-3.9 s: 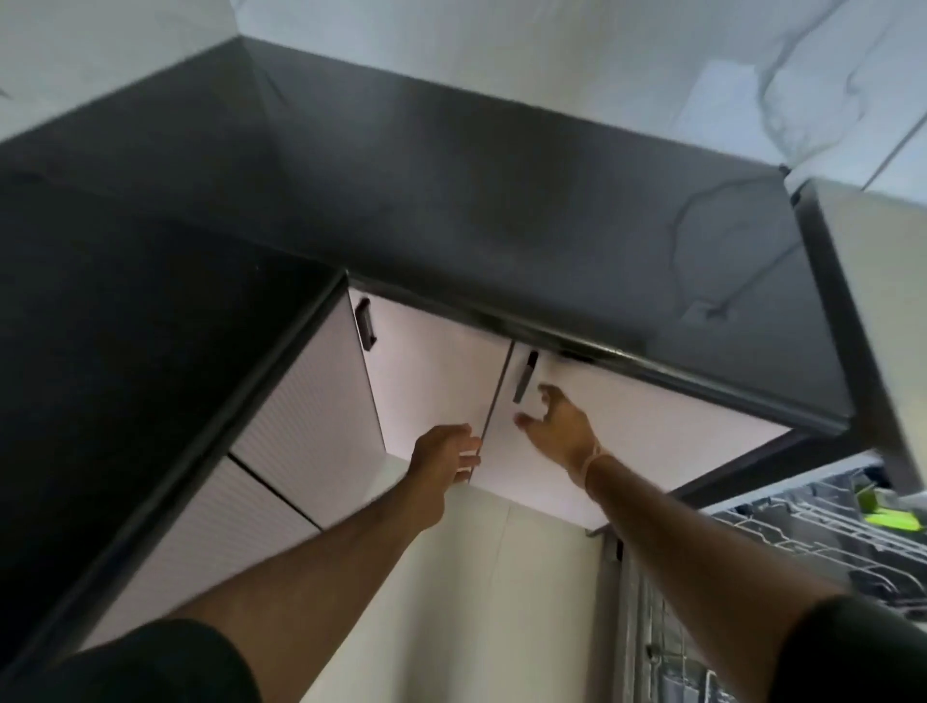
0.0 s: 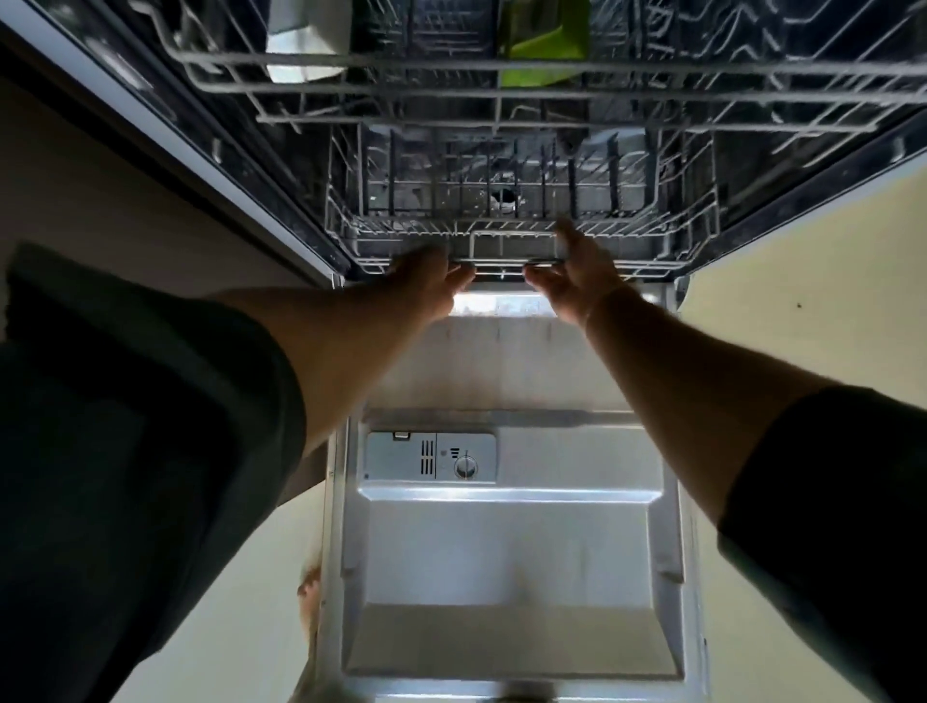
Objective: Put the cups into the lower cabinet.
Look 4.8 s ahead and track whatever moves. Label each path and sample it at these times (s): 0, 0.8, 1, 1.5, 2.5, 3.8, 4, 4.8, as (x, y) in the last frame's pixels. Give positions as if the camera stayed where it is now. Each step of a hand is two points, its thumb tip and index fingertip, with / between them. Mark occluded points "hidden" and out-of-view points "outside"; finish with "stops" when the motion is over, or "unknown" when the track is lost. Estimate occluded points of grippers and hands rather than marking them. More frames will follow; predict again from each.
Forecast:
upper wire dishwasher rack: (536, 51) (575, 29) (582, 33) (585, 148) (608, 340) (617, 353) stops
lower wire dishwasher rack: (514, 203) (531, 212) (531, 212) hidden hidden hidden hidden hidden
white mug with red flowers: hidden hidden hidden (593, 224) (593, 224) (593, 224) (593, 224) (619, 201)
dark blue cup: hidden (579, 368) (579, 368) (579, 368) (579, 368) (579, 368) (579, 368) (583, 348)
left hand: (461, 238)/(460, 261) (536, 35)/(538, 43) (533, 52)/(547, 57) (522, 375)/(536, 382) (536, 678)/(529, 636) (338, 659)/(366, 692) (316, 558)/(328, 596) (642, 277)/(613, 113)
right hand: (533, 238)/(556, 223) (630, 21)/(603, 26) (611, 76)/(619, 67) (610, 374)/(635, 379) (612, 653)/(654, 595) outside (680, 629)/(656, 658) (535, 370)/(653, 314)

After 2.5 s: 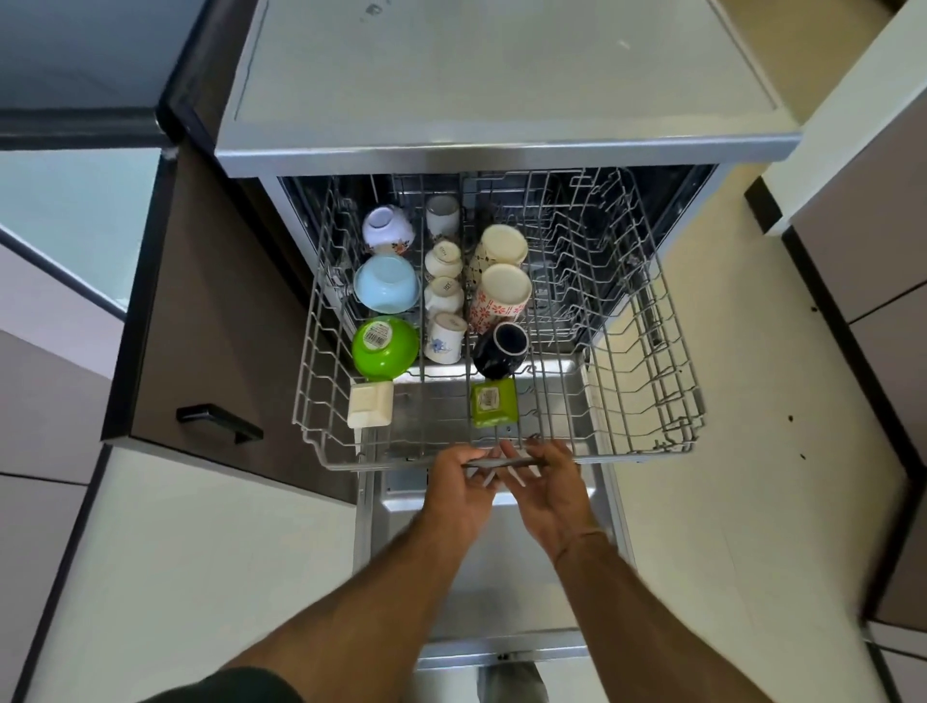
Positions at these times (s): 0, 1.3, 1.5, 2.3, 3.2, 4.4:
white mug with red flowers: (500, 297) (500, 297) (500, 297) (506, 289) (502, 282) outside
dark blue cup: (500, 349) (500, 349) (500, 349) (500, 343) (502, 341) outside
left hand: (488, 455)/(486, 450) (411, 445)/(421, 467) (402, 408)/(405, 428) (514, 311)/(498, 261) (521, 302)/(493, 254) outside
right hand: (519, 451)/(538, 435) (543, 436)/(533, 447) (517, 384)/(512, 395) (481, 351)/(527, 330) (473, 350)/(514, 329) outside

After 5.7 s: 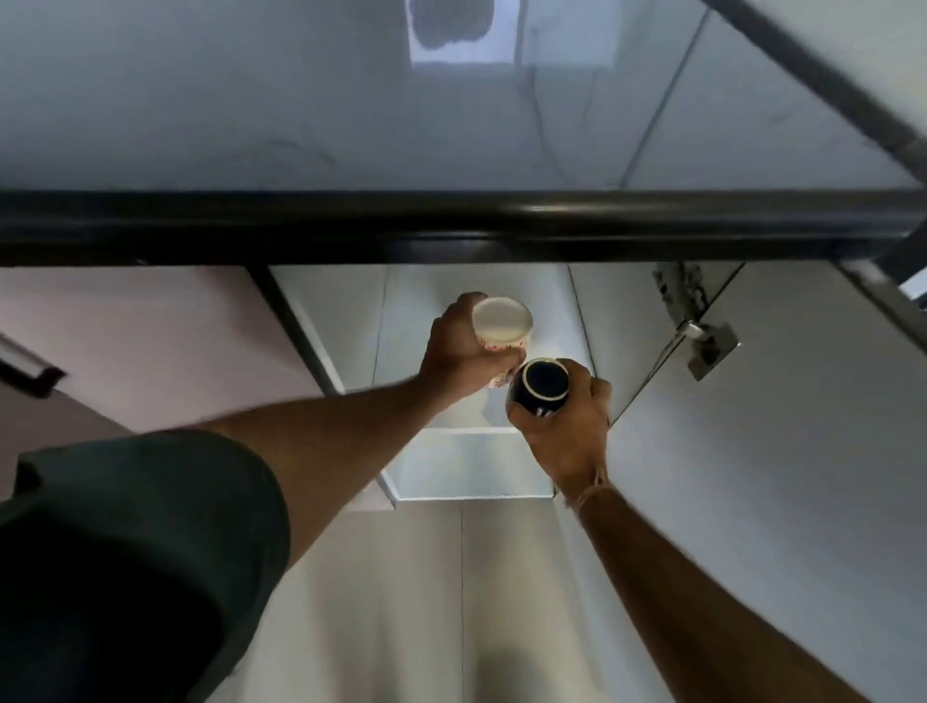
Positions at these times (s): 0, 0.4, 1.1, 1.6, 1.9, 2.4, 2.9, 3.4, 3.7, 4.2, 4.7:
white mug with red flowers: (501, 330) (523, 295) (544, 243) (548, 228) (549, 224) (551, 231) (550, 229) (552, 235) (555, 243) stops
dark blue cup: (540, 388) (547, 357) (553, 301) (549, 277) (549, 273) (549, 271) (550, 281) stops
left hand: (525, 357)/(489, 302) (545, 314)/(517, 273) (559, 252)/(533, 229) (558, 238)/(540, 214) (554, 235)/(539, 214) (553, 243)/(542, 222) (555, 244)/(540, 220) (550, 252)/(543, 227) (564, 238)/(551, 232) (562, 236)/(553, 236) (543, 257)/(522, 246)
right hand: (509, 405)/(555, 366) (512, 371)/(561, 338) (533, 315)/(572, 304) (531, 291)/(570, 280) (532, 286)/(570, 276) (532, 285)/(579, 265) (536, 292)/(572, 276) (536, 297)/(575, 282) stops

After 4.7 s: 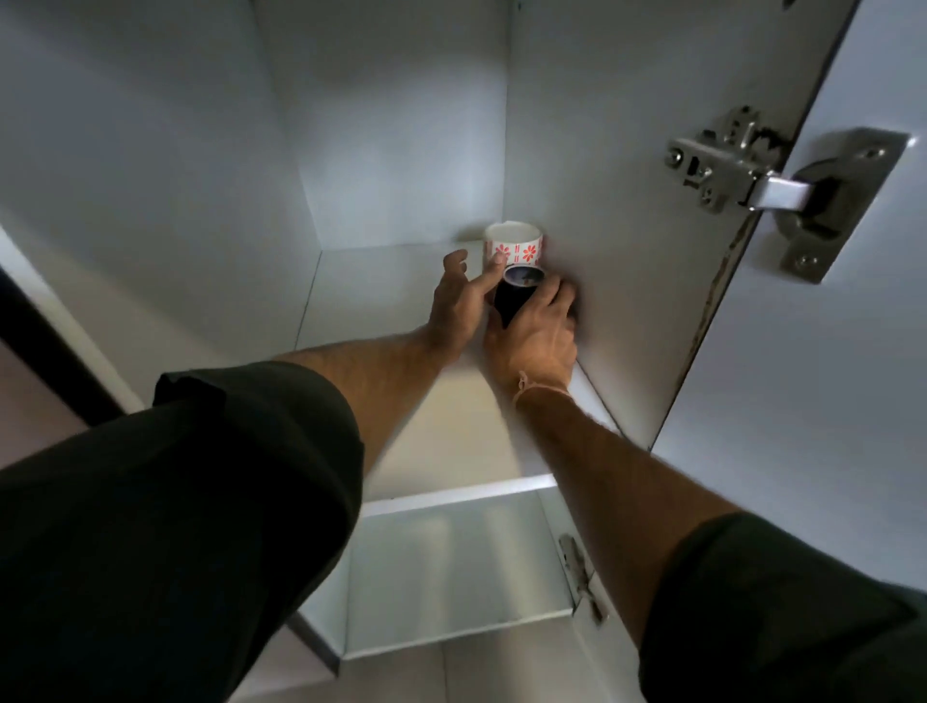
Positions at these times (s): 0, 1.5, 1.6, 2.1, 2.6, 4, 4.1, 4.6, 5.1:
cream mug with dark dots: hidden outside outside outside outside hidden hidden hidden (548, 199)

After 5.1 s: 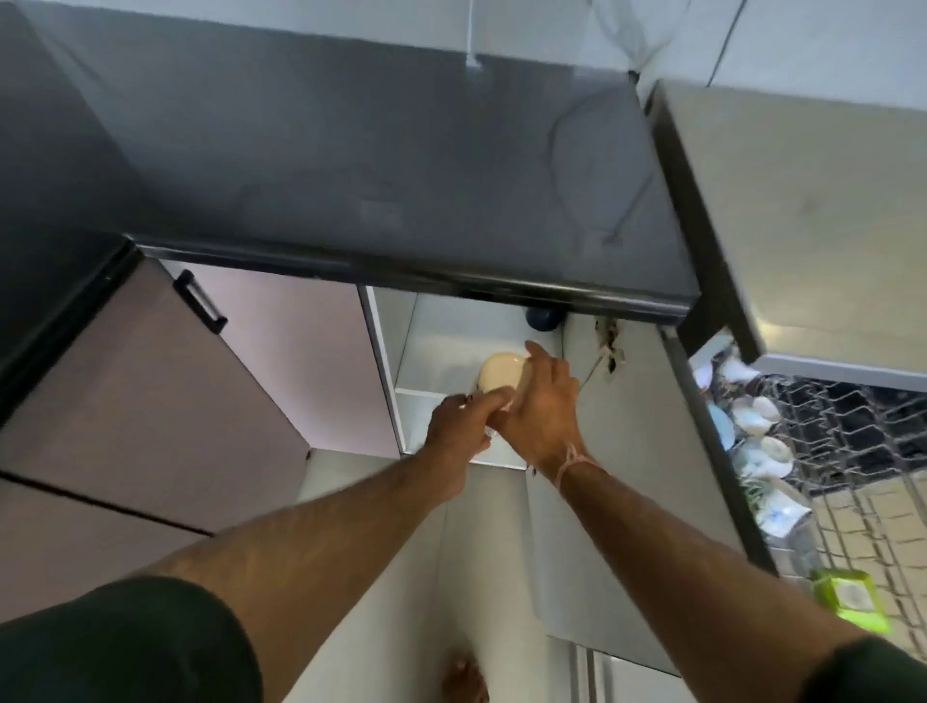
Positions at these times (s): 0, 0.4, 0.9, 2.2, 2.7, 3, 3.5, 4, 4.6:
cream mug with dark dots: (501, 380) (495, 346) (502, 308) (522, 260) (545, 246) (546, 245) (549, 244) (549, 244) hidden
left hand: (510, 388)/(495, 398) (506, 358)/(489, 356) (517, 320)/(494, 301) (530, 266)/(517, 250) (532, 265)/(538, 246) unknown
right hand: (477, 404)/(527, 343) (476, 362)/(507, 342) (497, 322)/(515, 309) (491, 286)/(523, 270) unknown

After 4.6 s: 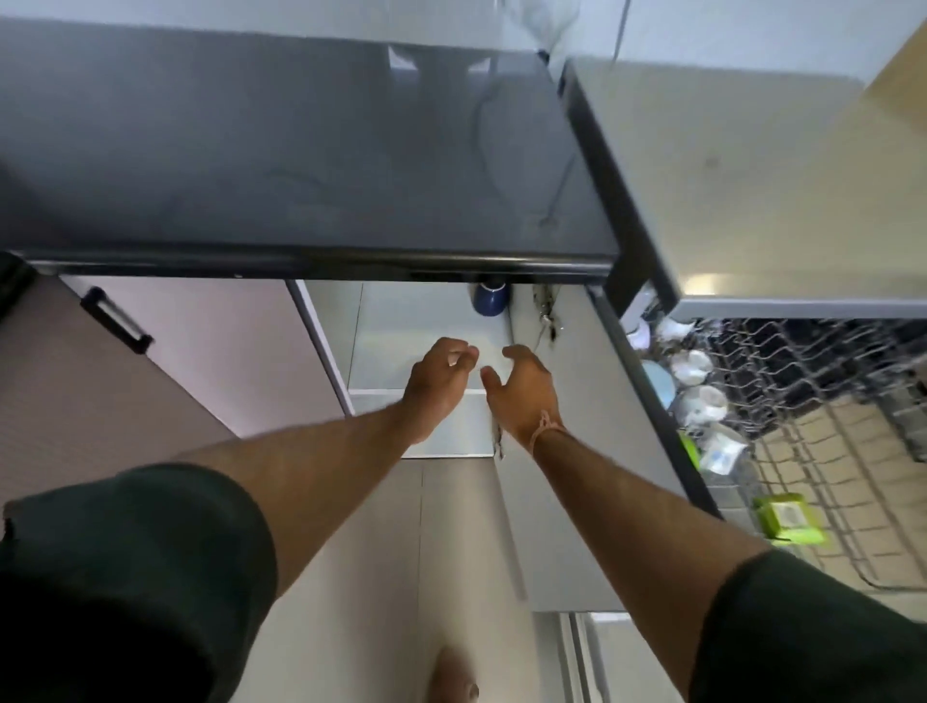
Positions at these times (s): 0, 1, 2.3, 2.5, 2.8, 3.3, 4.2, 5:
small white cup: (701, 406) (701, 406) (708, 401) (713, 400) (728, 397) (805, 425) (442, 385) (416, 301)
small white cup: (691, 367) (691, 367) (695, 363) (693, 364) (712, 358) (785, 368) (510, 371) (445, 318)
left hand: (474, 348)/(469, 348) (772, 429)/(748, 406) (723, 420)/(694, 382) (727, 418)/(696, 385) (746, 415)/(711, 377) (833, 452)/(784, 400) (483, 405)/(428, 360) (432, 314)/(413, 297)
right hand: (488, 365)/(506, 346) (799, 437)/(804, 426) (705, 386)/(675, 346) (698, 385)/(674, 347) (712, 384)/(696, 340) (774, 397)/(768, 353) (484, 410)/(498, 359) (430, 327)/(457, 311)

